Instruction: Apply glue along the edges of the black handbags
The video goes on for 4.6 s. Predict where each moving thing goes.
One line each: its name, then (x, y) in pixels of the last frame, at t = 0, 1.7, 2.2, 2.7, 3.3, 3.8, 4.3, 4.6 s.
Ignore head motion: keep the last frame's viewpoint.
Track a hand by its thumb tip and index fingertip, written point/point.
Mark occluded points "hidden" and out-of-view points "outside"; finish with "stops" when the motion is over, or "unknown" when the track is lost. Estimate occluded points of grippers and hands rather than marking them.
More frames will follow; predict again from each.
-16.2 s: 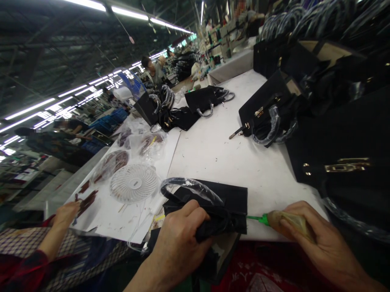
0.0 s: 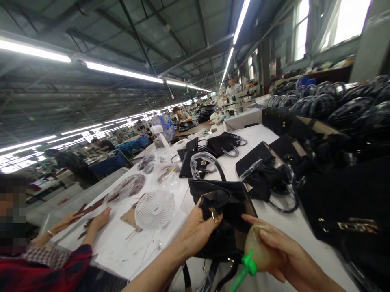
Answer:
glue bottle with green nozzle: (262, 250) hidden hidden hidden (320, 261) (322, 265) (319, 267) (316, 263)
black handbag with wrapped handles: (224, 221) (213, 203) (246, 216) (235, 250) (232, 267) stops

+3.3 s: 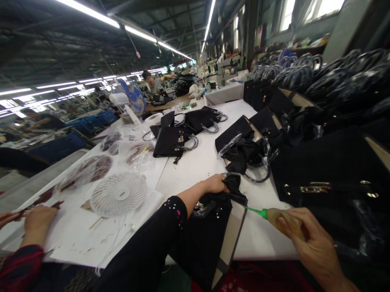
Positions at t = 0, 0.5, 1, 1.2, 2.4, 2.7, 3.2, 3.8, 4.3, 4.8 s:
glue bottle with green nozzle: (284, 221) (286, 225) (282, 226) (281, 224) (280, 224) (280, 225) (281, 226) (285, 230) (277, 250) (277, 251)
right hand: (284, 220)/(283, 217) (284, 225)/(283, 218) (284, 229)/(279, 219) (283, 227)/(278, 217) (285, 227)/(277, 218) (284, 227)/(277, 218) (282, 230)/(277, 223) (287, 231)/(284, 223) (278, 247)/(275, 241) (279, 250)/(275, 245)

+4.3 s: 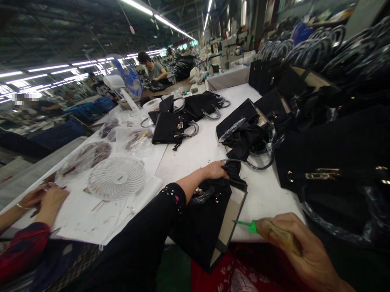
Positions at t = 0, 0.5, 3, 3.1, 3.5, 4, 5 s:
glue bottle with green nozzle: (275, 234) (275, 236) hidden hidden (282, 228) (271, 224) (270, 228)
black handbag with wrapped handles: (207, 217) (208, 219) (205, 204) (205, 202) (208, 211) stops
left hand: (227, 179)/(227, 178) (227, 179)/(227, 178) (213, 157)/(210, 158) (207, 162)/(207, 162) (205, 180)/(211, 177) (208, 175)/(211, 172) (211, 175)/(212, 173)

